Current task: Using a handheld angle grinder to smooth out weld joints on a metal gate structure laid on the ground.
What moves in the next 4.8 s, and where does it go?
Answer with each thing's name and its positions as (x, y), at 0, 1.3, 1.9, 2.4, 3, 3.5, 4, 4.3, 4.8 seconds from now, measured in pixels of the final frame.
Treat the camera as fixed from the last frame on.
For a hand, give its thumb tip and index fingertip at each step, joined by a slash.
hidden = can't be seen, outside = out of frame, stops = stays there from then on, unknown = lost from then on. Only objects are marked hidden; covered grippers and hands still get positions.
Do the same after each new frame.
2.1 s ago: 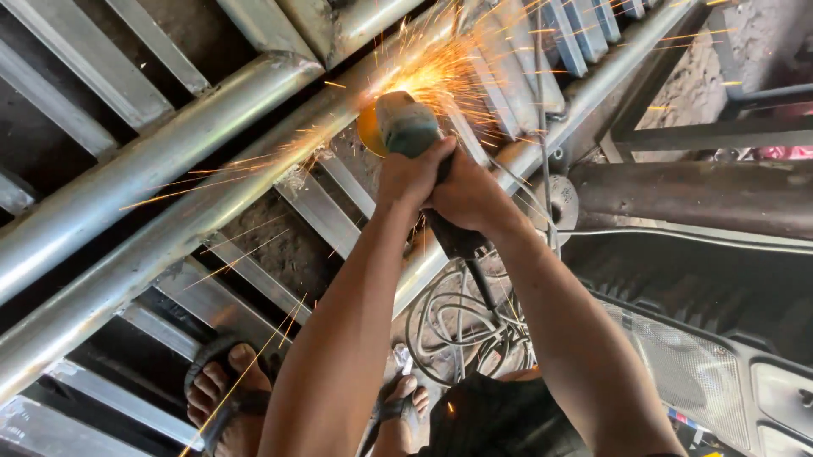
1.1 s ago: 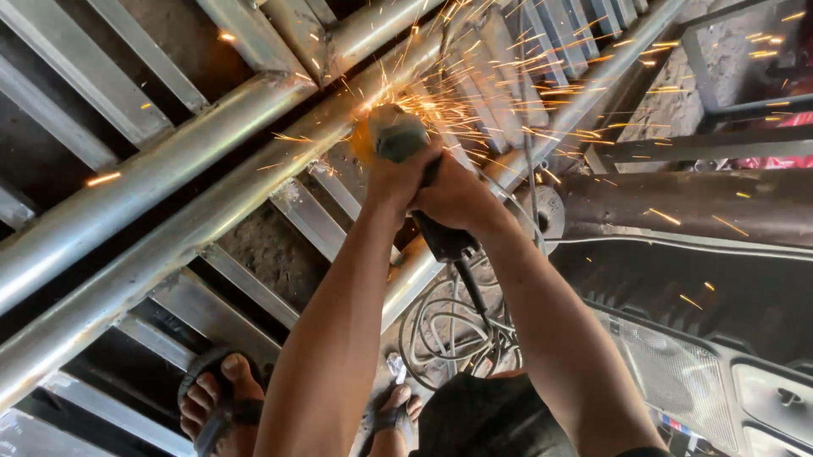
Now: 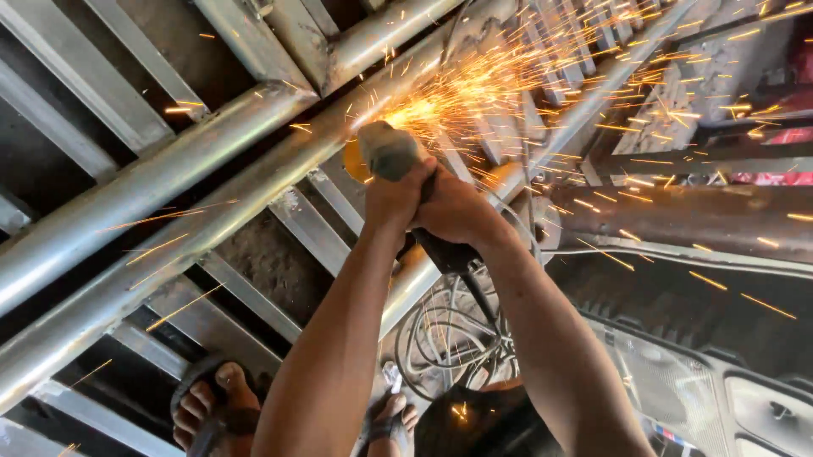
teal angle grinder with yellow disc: (401, 169) (433, 168) (426, 163) (427, 167) (421, 164) (432, 163) (423, 164) stops
left hand: (437, 154)/(409, 171) (486, 164)/(435, 170) (473, 164)/(426, 173) (471, 163)/(424, 177) (469, 158)/(425, 173) (475, 167)/(426, 176) (470, 162)/(422, 166) (471, 163)/(423, 174) (469, 165)/(422, 173)
right hand: (401, 214)/(418, 185) (424, 210)/(446, 186) (407, 204)/(442, 180) (417, 205)/(441, 181) (413, 205)/(438, 177) (421, 198)/(444, 183) (404, 197)/(434, 176) (414, 205)/(441, 184) (407, 205)/(435, 180)

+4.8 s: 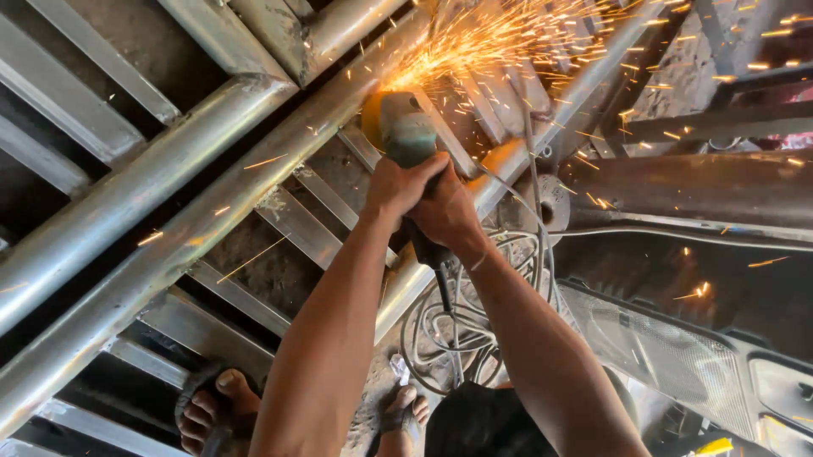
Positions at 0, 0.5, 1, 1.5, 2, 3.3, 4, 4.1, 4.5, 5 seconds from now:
left hand: (463, 155)/(416, 164) (465, 151)/(411, 158) (469, 145)/(415, 154) (466, 137)/(420, 151) (467, 143)/(417, 158) (460, 145)/(416, 154) (450, 161)/(417, 173) (460, 156)/(416, 169) (451, 159)/(408, 173) (466, 151)/(420, 165)
right hand: (401, 200)/(430, 171) (403, 190)/(429, 168) (411, 186)/(439, 163) (413, 192)/(439, 162) (404, 191)/(435, 163) (404, 200)/(434, 168) (406, 212)/(428, 174) (406, 207)/(431, 170) (402, 210)/(428, 172) (408, 202)/(432, 166)

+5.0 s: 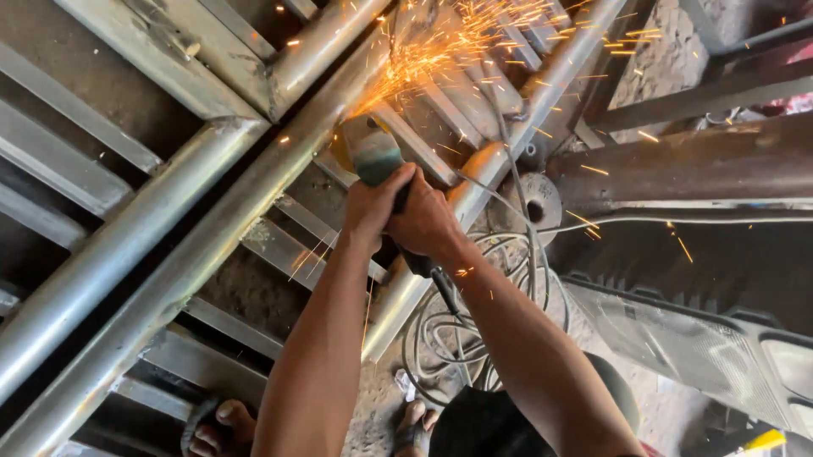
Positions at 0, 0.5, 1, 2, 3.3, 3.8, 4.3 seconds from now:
teal angle grinder with yellow disc: (382, 173) (392, 165) (386, 165) (393, 183) (641, 144) (671, 186) (639, 229)
grey extension cable: (509, 155) (509, 155) (509, 155) (509, 155) (509, 155) (520, 132) (540, 127)
left hand: (428, 161)/(395, 179) (430, 157)/(397, 169) (438, 160)/(397, 177) (433, 173)/(385, 195) (412, 124)/(423, 122) outside (458, 41)/(459, 4)
right hand: (386, 216)/(408, 179) (390, 207)/(413, 177) (385, 210)/(410, 179) (395, 216)/(410, 182) (607, 192)/(618, 173) (631, 233)/(645, 208) (606, 272)/(617, 234)

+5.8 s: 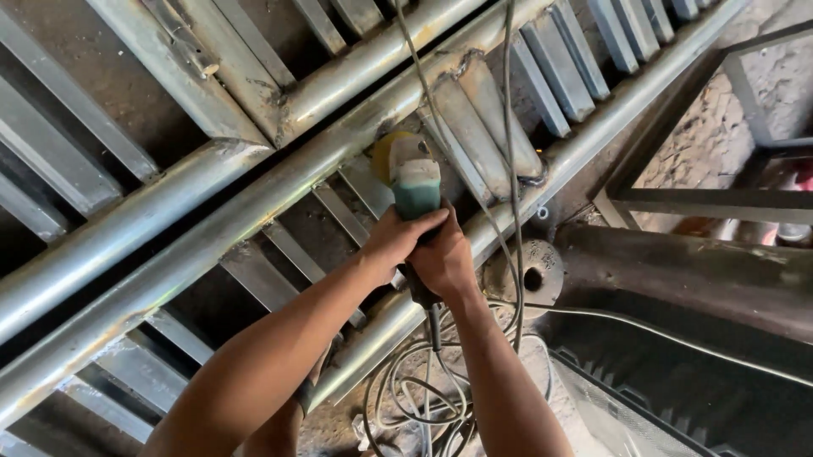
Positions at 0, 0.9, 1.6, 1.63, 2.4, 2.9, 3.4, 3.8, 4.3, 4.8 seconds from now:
teal angle grinder with yellow disc: (418, 209) (422, 186) (422, 193) (421, 194) (426, 186) (427, 192) (415, 200) (416, 201) (422, 199) (420, 209)
left hand: (463, 208)/(422, 207) (451, 188)/(441, 199) (450, 188)/(439, 200) (452, 188)/(440, 200) (467, 189)/(436, 198) (467, 189)/(446, 204) (455, 204)/(414, 209) (456, 204)/(412, 207) (460, 203)/(420, 204) (468, 212)/(426, 219)
right hand: (410, 246)/(439, 197) (416, 225)/(442, 192) (416, 230)/(439, 189) (417, 229)/(440, 189) (415, 224)/(443, 193) (420, 231)/(445, 200) (407, 232)/(432, 199) (400, 232)/(430, 202) (410, 231)/(438, 201) (399, 245)/(436, 207)

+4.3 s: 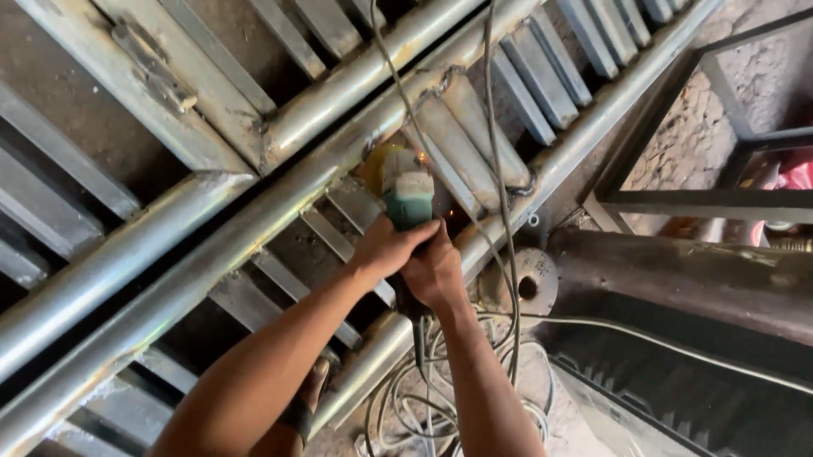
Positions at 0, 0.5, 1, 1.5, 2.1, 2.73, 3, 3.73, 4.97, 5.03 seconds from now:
teal angle grinder with yellow disc: (412, 218) (410, 229) (407, 219) (402, 227) (398, 226) (404, 221) (404, 216) (419, 231) (512, 289) (536, 297)
left hand: (449, 223)/(410, 223) (457, 231)/(417, 237) (445, 221)/(408, 224) (446, 228)/(408, 229) (438, 231)/(400, 231) (435, 227)/(395, 220) (435, 228)/(401, 219) (464, 229)/(433, 233) (527, 360)/(513, 311) (525, 365)/(516, 334)
right hand: (401, 250)/(428, 218) (391, 266)/(426, 224) (396, 252)/(421, 221) (388, 261)/(420, 220) (384, 257)/(417, 215) (387, 253)/(423, 215) (392, 252)/(425, 215) (416, 273)/(442, 231) (477, 338)/(488, 283) (483, 346)/(492, 295)

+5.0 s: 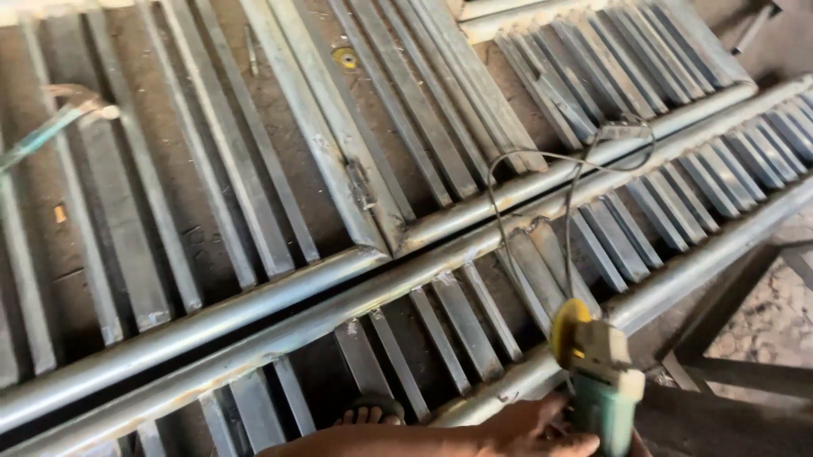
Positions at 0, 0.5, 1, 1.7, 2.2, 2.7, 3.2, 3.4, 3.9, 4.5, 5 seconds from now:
teal angle grinder with yellow disc: (602, 409) (596, 399) (589, 390) (663, 441) outside outside outside outside outside outside (589, 410)
grey extension cable: (567, 267) (567, 267) (567, 267) (567, 267) (567, 267) (643, 314) (628, 330) (639, 343) (635, 403) (635, 334) (635, 334)
left hand: (585, 436)/(579, 421) (392, 419)/(381, 399) (390, 444)/(382, 415) (477, 381)/(477, 379) (515, 293)/(523, 288) (577, 317)/(588, 314) (563, 359)/(565, 361) (598, 363)/(601, 363) (593, 438)/(622, 420) (485, 357)/(483, 359) outside

